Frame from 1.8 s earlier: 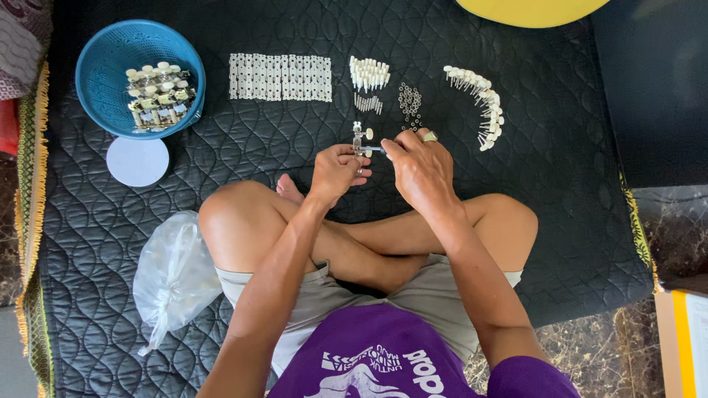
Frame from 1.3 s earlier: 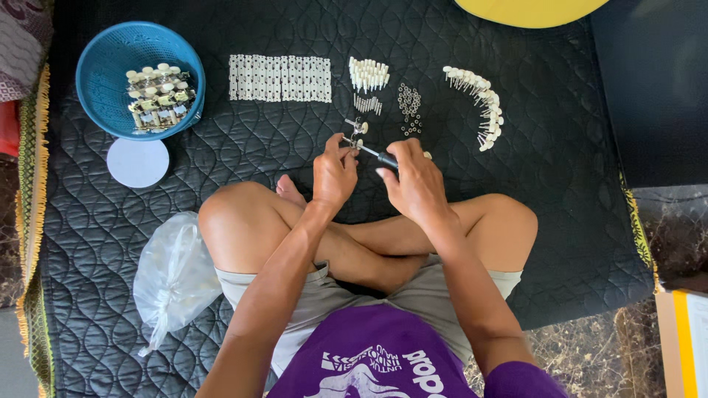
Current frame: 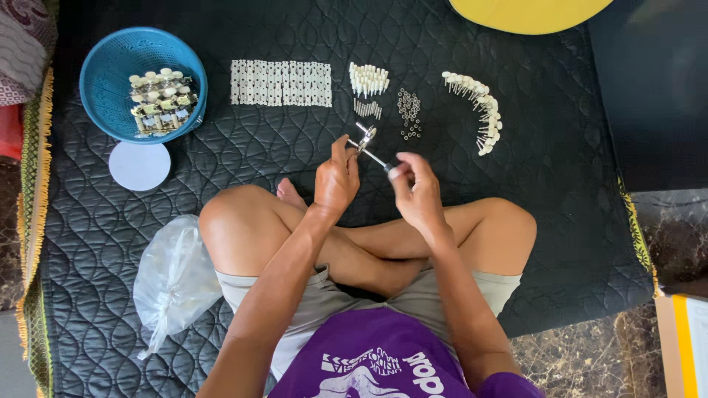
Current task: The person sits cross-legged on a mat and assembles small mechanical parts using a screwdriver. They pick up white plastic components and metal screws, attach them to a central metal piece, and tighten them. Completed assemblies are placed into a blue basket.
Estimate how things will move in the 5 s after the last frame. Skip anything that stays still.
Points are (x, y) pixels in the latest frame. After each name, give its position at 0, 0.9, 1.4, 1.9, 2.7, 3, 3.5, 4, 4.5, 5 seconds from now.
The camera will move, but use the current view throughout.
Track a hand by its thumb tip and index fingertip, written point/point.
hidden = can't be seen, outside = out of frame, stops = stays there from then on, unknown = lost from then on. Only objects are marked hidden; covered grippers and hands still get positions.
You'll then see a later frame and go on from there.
left hand: (352, 157)/(346, 134) (356, 159)/(350, 136) (354, 159)/(350, 139) (356, 160)/(351, 138) (356, 159)/(353, 138) (358, 161)/(355, 138) (361, 163)/(356, 139) (358, 162)/(365, 144) (354, 152)/(356, 138) (359, 152)/(362, 142)
right hand: (393, 172)/(396, 159) (399, 171)/(398, 172) (387, 182)/(401, 165) (400, 171)/(399, 173) (387, 179)/(399, 167) (399, 173)/(398, 181) (387, 178)/(392, 168) (382, 178)/(382, 172) (393, 172)/(388, 165) (377, 188)/(384, 177)

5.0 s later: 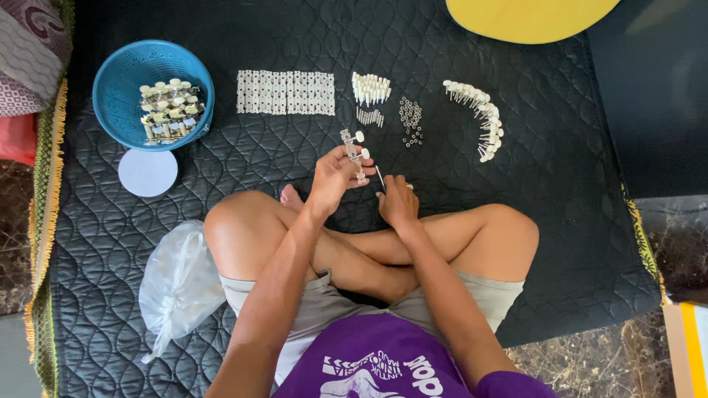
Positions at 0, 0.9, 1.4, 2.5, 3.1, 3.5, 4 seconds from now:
metal guitar tuner plate with white knobs: (353, 155) (348, 149) (352, 150) (361, 150) (360, 151) (367, 157) (371, 159)
tuning peg with white knob: (486, 157) (486, 157) (486, 157) (486, 157) (471, 145) (413, 162) (392, 173)
left hand: (360, 161)/(363, 151) (354, 146)/(358, 147) (352, 142)/(363, 146) (365, 161)/(368, 142) (361, 160)/(367, 142) (369, 167)/(375, 149) (374, 170)/(380, 154)
right hand: (379, 196)/(385, 185) (375, 195)/(386, 184) (377, 194)/(388, 184) (491, 157)/(492, 154) (467, 151)/(471, 146) (407, 170)/(407, 159) (393, 178)/(389, 170)

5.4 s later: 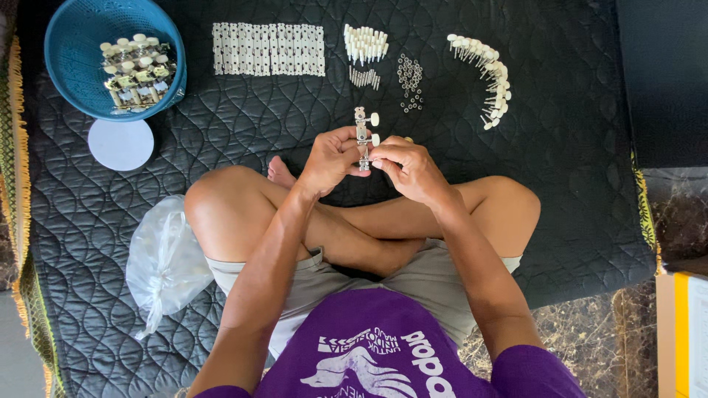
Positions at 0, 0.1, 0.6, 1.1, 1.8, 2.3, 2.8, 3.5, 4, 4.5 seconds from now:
metal guitar tuner plate with white knobs: (362, 138) (362, 141) (365, 134) (363, 133) (333, 113) (335, 111) (335, 108) (351, 122) (358, 127) (360, 130)
tuning peg with white knob: (374, 161) (373, 163) (378, 156) (375, 157) (355, 131) (355, 124) (356, 121) (373, 145) (380, 152) (381, 153)
left hand: (365, 149)/(370, 135) (366, 151)/(372, 137) (369, 150)/(374, 130) (368, 150)/(371, 126) (339, 125)/(339, 106) (342, 121)/(339, 102) (341, 119)/(339, 100) (356, 133)/(354, 114) (365, 138)/(363, 121) (367, 139)/(365, 121)
right hand: (373, 160)/(365, 158) (373, 162)/(364, 159) (376, 162)/(374, 151) (378, 151)/(376, 160) (394, 125)/(392, 121) (377, 90)/(379, 75) (381, 106)/(383, 104) (368, 152)/(363, 147) (362, 156)/(363, 150) (362, 156)/(363, 149)

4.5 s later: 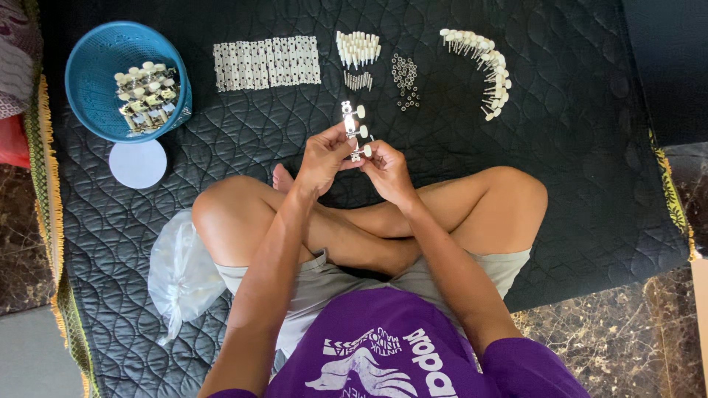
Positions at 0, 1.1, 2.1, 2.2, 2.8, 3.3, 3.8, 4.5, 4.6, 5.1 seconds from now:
metal guitar tuner plate with white knobs: (352, 132) (357, 136) (356, 136) (355, 135) (347, 133) (358, 153) (358, 166) (362, 164) (361, 163) (358, 156)
tuning peg with white knob: (364, 151) (368, 157) (366, 157) (367, 156) (372, 137) (376, 140) (375, 152) (365, 143) (365, 142) (360, 140)
left hand: (359, 140)/(357, 123) (361, 145)/(359, 129) (364, 146)/(360, 130) (364, 147)/(360, 130) (363, 139)/(354, 132) (350, 130)/(354, 136) (369, 169)/(371, 158) (374, 164)/(373, 155) (374, 164)/(374, 155) (363, 163)/(365, 154)
right hand: (359, 157)/(359, 150) (360, 158)/(359, 150) (366, 151)/(360, 151) (368, 150)/(360, 150) (368, 144)/(362, 140) (379, 148)/(377, 148) (378, 159)/(378, 160) (372, 143)/(368, 150) (371, 144)/(368, 150) (426, 105)/(418, 103)

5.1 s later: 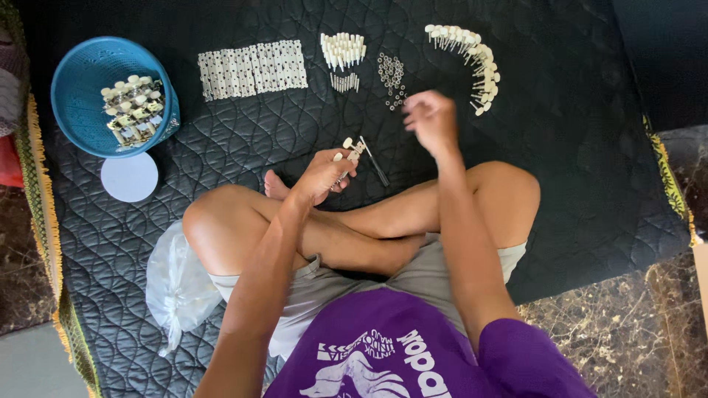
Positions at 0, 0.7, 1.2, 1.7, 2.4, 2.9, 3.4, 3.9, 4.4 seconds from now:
metal guitar tuner plate with white knobs: (348, 160) (346, 156) (346, 145) (342, 141) (345, 141) (347, 142) (345, 143) (343, 144) (339, 144)
black-handled screwdriver: (374, 161) (374, 161) (374, 161) (374, 161) (374, 161) (374, 161) (374, 161) (374, 161) (352, 141)
tuning peg with white knob: (350, 144) (346, 139) (343, 131) (338, 131) (341, 132) (342, 134) (339, 134) (336, 132) (332, 134)
small metal gear ring: hidden (403, 107) (366, 137) (347, 140) (351, 140) (351, 141) hidden hidden hidden
left hand: (354, 167)/(356, 157) (349, 164)/(354, 152) (348, 151)/(352, 147) (341, 149)/(348, 143) (342, 151)/(345, 136) (342, 150)/(347, 140) (347, 156)/(353, 152) (346, 154)/(350, 155) (343, 153)/(347, 156)
right hand: (414, 105)/(406, 103) (406, 106)/(406, 103) (370, 139)/(369, 135) (349, 141)/(349, 139) (350, 141)/(348, 142) (350, 139)/(350, 143) (352, 143)/(351, 146) (373, 138)/(374, 138) (386, 146)/(381, 133)

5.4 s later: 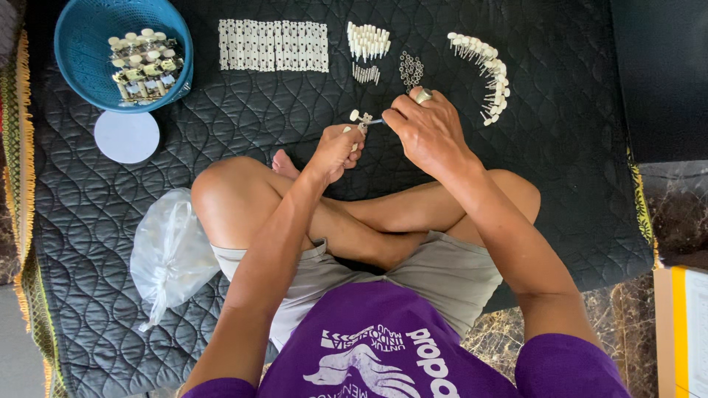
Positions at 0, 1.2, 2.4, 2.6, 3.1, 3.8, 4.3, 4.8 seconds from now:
metal guitar tuner plate with white knobs: (361, 126) (359, 129) (346, 121) (343, 117) (340, 120) (337, 115) stops
black-handled screwdriver: (383, 121) (370, 126) (360, 116) stops
tuning peg with white knob: (356, 116) (356, 118) (341, 112) (336, 109) (332, 108) stops
left hand: (363, 137)/(366, 135) (358, 137)/(361, 137) (346, 131)/(350, 127) (343, 131)/(346, 123) (344, 130)/(348, 126) (338, 124)/(336, 113) (332, 123)/(330, 111) (337, 122)/(335, 110)
right hand: (399, 117)/(392, 118) (395, 130)/(386, 128) (380, 113)/(372, 110) (376, 110)/(370, 110) (363, 104)/(361, 103) (357, 122)/(364, 116) (371, 116)/(367, 113) (375, 115)/(376, 125)

